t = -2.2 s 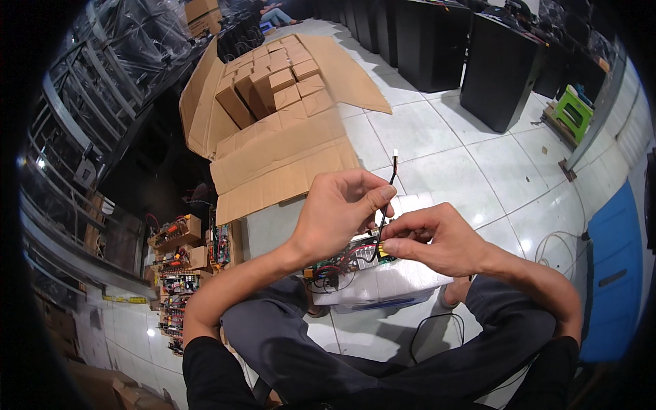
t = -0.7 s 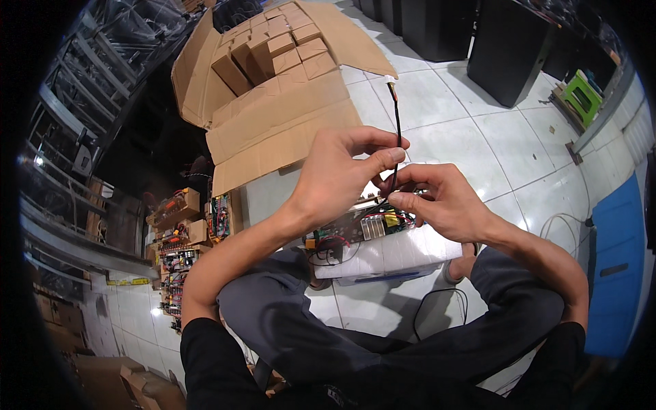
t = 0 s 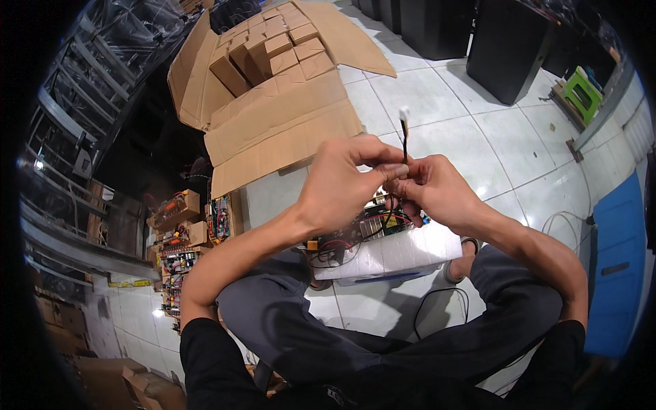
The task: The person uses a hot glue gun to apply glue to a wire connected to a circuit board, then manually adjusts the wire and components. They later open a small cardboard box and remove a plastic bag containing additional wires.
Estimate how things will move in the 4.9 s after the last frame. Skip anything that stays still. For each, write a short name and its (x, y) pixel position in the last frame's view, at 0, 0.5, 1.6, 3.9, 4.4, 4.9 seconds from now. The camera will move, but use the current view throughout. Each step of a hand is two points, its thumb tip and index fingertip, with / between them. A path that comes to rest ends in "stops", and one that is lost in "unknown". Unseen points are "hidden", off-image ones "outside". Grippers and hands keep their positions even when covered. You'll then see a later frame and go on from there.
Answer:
black cable with white connector: (405, 156) (383, 138) (364, 132) (368, 134) (381, 127) (392, 125)
left hand: (396, 168)/(399, 163) (379, 147)/(381, 143) (367, 142)/(367, 137) (374, 142)/(372, 136) (384, 141)/(386, 137) (391, 140)/(394, 135)
right hand: (392, 185)/(389, 195) (446, 200)/(431, 196) unknown

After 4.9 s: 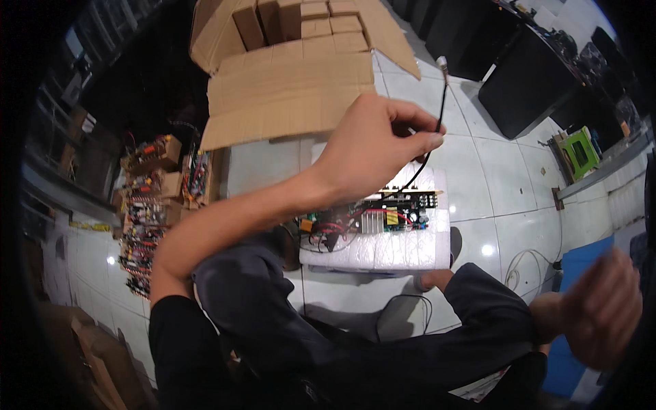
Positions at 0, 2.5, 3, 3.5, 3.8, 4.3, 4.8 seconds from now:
black cable with white connector: (439, 125) (430, 155) (447, 139) (457, 148) (454, 145) (457, 146) (455, 151)

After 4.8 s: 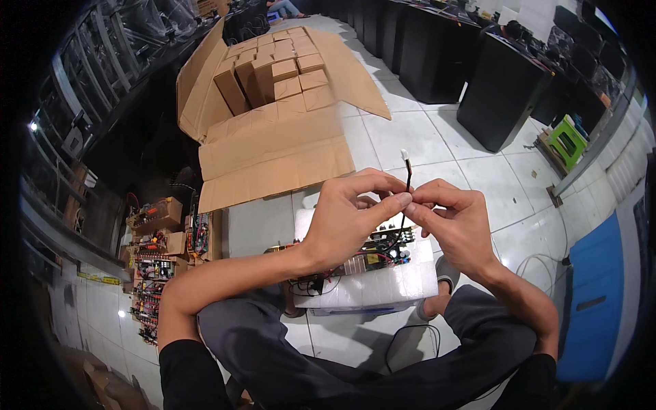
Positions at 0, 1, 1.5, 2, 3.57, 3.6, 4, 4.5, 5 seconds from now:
left hand: (403, 199)/(406, 199) (398, 207)/(393, 212) stops
right hand: (408, 209)/(403, 206) (444, 176)/(436, 174) (439, 182)/(433, 181) stops

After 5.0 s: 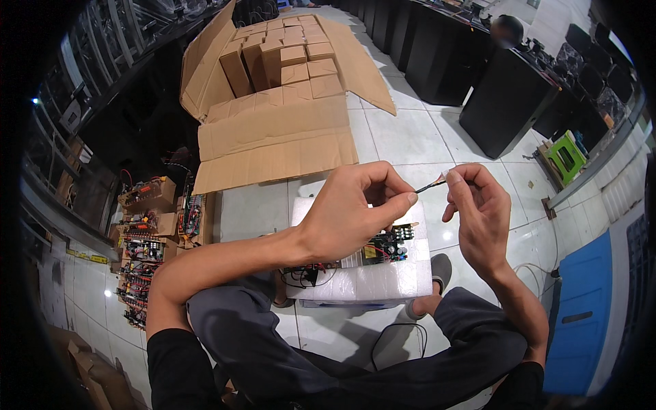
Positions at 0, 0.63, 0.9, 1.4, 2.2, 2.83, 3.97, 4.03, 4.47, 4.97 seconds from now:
black cable with white connector: (418, 191) (416, 190) (416, 186) (411, 173) stops
left hand: (413, 202)/(405, 203) (408, 199)/(401, 204) (408, 195)/(401, 203) (403, 182)/(402, 194) (404, 180)/(402, 195) (405, 189)/(403, 191) stops

